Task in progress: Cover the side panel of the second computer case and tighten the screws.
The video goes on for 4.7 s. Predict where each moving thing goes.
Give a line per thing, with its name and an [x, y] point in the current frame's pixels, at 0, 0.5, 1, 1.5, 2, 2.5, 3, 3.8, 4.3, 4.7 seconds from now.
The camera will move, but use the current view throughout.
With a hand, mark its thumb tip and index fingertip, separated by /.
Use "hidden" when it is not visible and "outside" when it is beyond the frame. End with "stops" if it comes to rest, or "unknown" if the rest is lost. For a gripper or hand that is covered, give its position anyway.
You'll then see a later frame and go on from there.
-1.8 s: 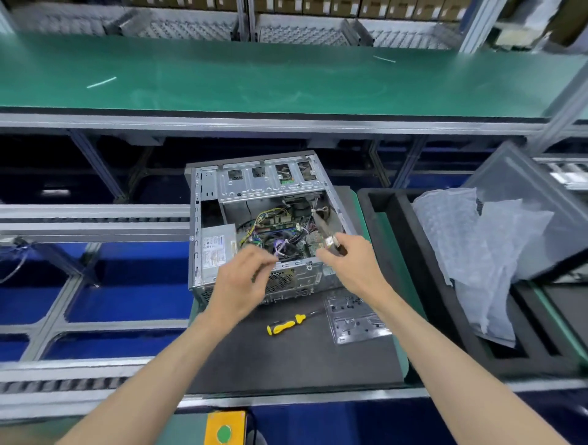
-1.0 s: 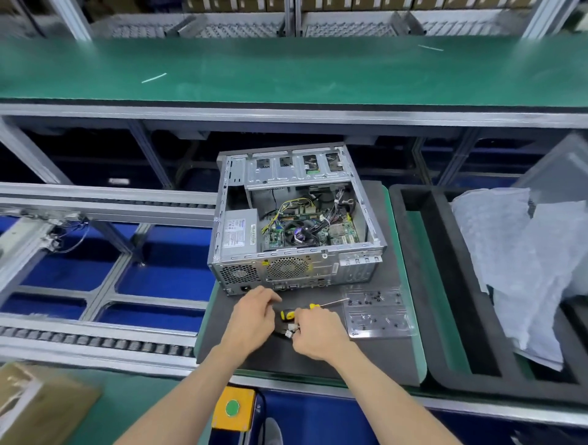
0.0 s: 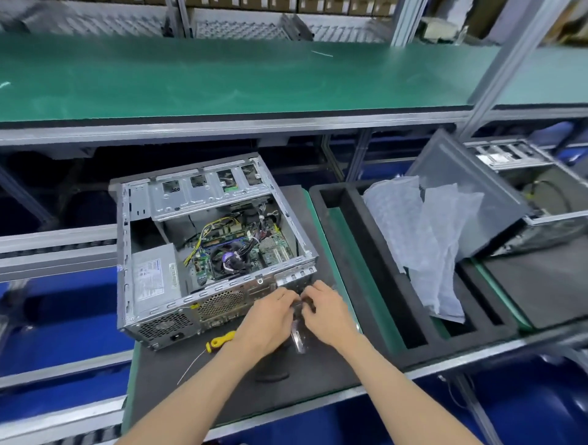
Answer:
white plastic packing wrap: [424, 239] [429, 227] [421, 230] [389, 213] [245, 182] [224, 218] [218, 220] [230, 252] [229, 255] [231, 257]
left hand: [291, 306]/[298, 297] [387, 256]/[387, 240] [411, 251]/[402, 238] [408, 202]/[390, 200] [273, 191]/[272, 185] [217, 240]/[211, 251] [233, 240]/[225, 209] [253, 255]/[220, 231] [248, 252]/[203, 219] [230, 263]/[225, 223]
right hand: [306, 301]/[303, 299] [431, 262]/[446, 249] [419, 245]/[429, 237] [394, 218]/[386, 211] [270, 203]/[267, 180] [253, 257]/[213, 239] [258, 248]/[246, 237] [264, 254]/[257, 234] [247, 244]/[230, 209] [247, 259]/[232, 230]

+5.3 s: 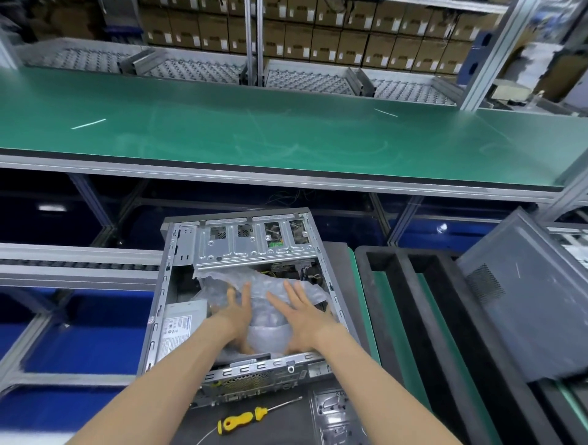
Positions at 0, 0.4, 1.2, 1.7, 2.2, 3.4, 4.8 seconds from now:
white plastic packing wrap: [262, 307] [265, 310] [258, 326] [257, 302] [257, 302] [257, 302] hidden
grey case side panel: [528, 294] [528, 294] [528, 294] [528, 294] [528, 294] [435, 258] [246, 303]
left hand: [253, 352]/[244, 282] [251, 325]/[245, 288] [272, 303]/[289, 275] [411, 297]/[414, 276] [495, 304]/[492, 282] [390, 243]/[397, 230] [182, 298]/[160, 279]
right hand: [290, 345]/[270, 292] [293, 333]/[278, 286] [311, 313]/[287, 280] [455, 296]/[459, 275] [558, 302]/outside [428, 273]/[428, 265] [312, 309]/[332, 282]

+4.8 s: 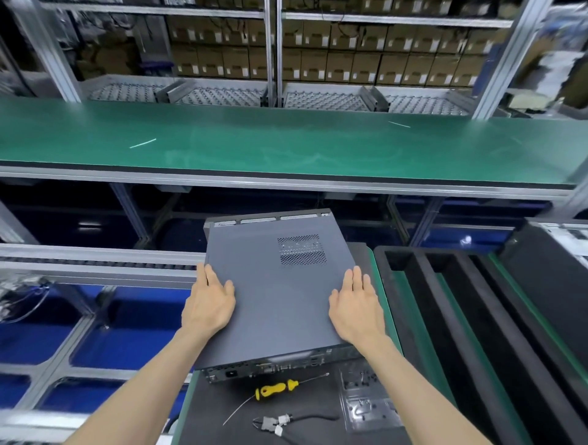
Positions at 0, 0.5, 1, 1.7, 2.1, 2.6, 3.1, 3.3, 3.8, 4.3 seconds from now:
yellow screwdriver: [278, 388] [278, 388] [278, 388] [278, 388] [278, 388] [278, 388] [278, 388] [278, 388] [307, 376] [340, 361]
grey case side panel: [278, 286] [278, 287] [278, 286] [279, 279] [279, 277] [279, 277] [279, 274] [278, 272] [276, 279] [276, 279]
left hand: [226, 279]/[207, 264] [234, 280]/[212, 262] [234, 280]/[215, 259] [235, 275]/[218, 255] [236, 279]/[221, 258] [237, 278]/[222, 257] [244, 282]/[245, 260] [259, 304]/[266, 279] [294, 391]/[305, 378] [339, 375]/[344, 367]
right hand: [336, 289]/[353, 267] [334, 283]/[350, 261] [336, 281]/[349, 262] [297, 306]/[302, 274] [275, 308]/[287, 281] [263, 313]/[282, 294] [273, 304]/[275, 279] [318, 303]/[316, 282] [368, 354]/[359, 319] [395, 392]/[387, 374]

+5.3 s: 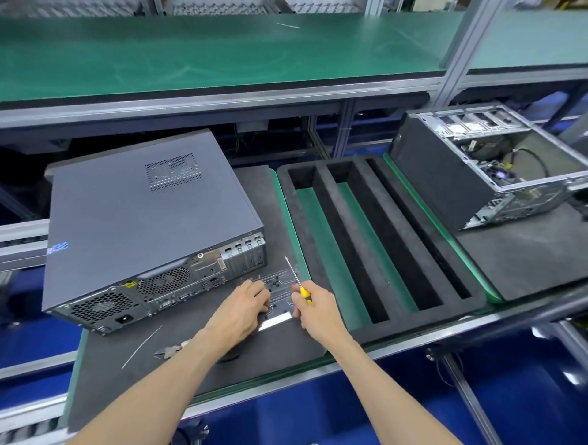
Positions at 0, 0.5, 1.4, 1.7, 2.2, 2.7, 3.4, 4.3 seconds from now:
yellow screwdriver: [304, 292] [297, 295] [283, 298] [282, 296] [281, 286] [272, 272] [269, 270] [266, 270]
small screw: hidden hidden [247, 268] [247, 265] [253, 251] [253, 238] [255, 235] [251, 234]
left hand: [263, 306]/[263, 309] [258, 304]/[261, 305] [246, 270]/[251, 270] [245, 263]/[251, 261] [254, 245]/[256, 246] [255, 243]/[260, 239] [259, 254]/[267, 245] [260, 258]/[269, 248]
right hand: [297, 291]/[289, 289] [289, 296]/[285, 296] [275, 300]/[277, 297] [275, 298]/[276, 298] [272, 281]/[275, 288] [266, 268]/[268, 275] [275, 259]/[275, 282] [277, 259]/[268, 285]

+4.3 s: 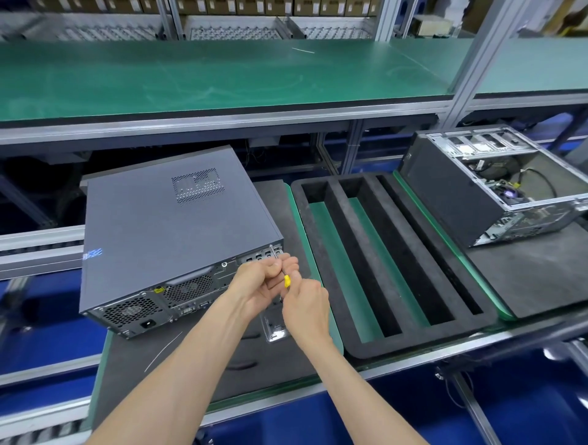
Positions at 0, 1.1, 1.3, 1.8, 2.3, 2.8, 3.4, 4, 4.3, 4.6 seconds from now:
yellow screwdriver: [288, 281] [293, 282] [297, 281] [295, 281] [305, 279] [322, 295] [320, 297] [236, 324] [197, 349] [175, 350]
small screw: hidden hidden hidden hidden hidden hidden hidden [193, 297] [155, 316] [146, 305]
left hand: [280, 268]/[289, 260] [289, 258]/[289, 264] [291, 251]/[286, 263] [281, 264]/[286, 261] [278, 290]/[280, 295] [286, 308]/[287, 312] [268, 315]/[277, 315] [190, 296]/[195, 289] [154, 313]/[162, 312] [152, 302]/[159, 301]
right hand: [298, 270]/[288, 295] [282, 275]/[292, 283] [289, 271]/[297, 288] [284, 280]/[298, 279] [297, 273]/[302, 281] [312, 289]/[317, 295] [309, 292]/[315, 298] [223, 324]/[230, 330] [183, 345]/[190, 356] [161, 345]/[170, 356]

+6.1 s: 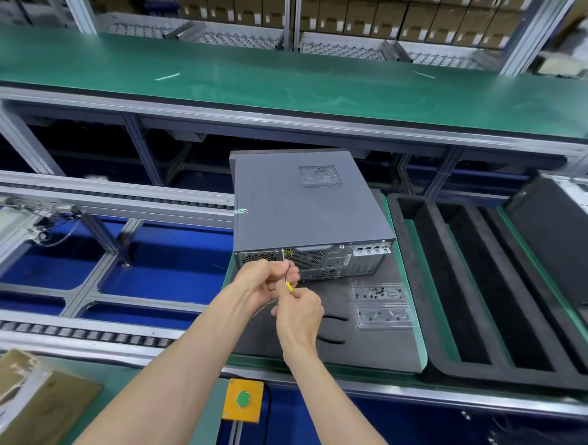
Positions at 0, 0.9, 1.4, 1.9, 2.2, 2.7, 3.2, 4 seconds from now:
black-handled cutting pliers: [328, 328] [328, 328] [328, 328] [328, 328] [328, 328] [328, 328] [328, 328] [304, 319]
yellow screwdriver: [289, 287] [287, 291] [293, 289] [290, 292] [294, 290] [289, 286] [294, 290] [322, 271]
left hand: [288, 268]/[293, 267] [282, 273]/[294, 269] [298, 264]/[291, 270] [282, 274]/[293, 268] [290, 268]/[292, 270] [290, 261]/[296, 268] [285, 271]/[293, 269] [323, 272]/[323, 282]
right hand: [284, 279]/[275, 300] [296, 281]/[277, 296] [286, 282]/[295, 290] [303, 279]/[283, 296] [285, 282]/[298, 287] [299, 278]/[284, 299] [288, 286]/[298, 290] [308, 315]/[306, 312]

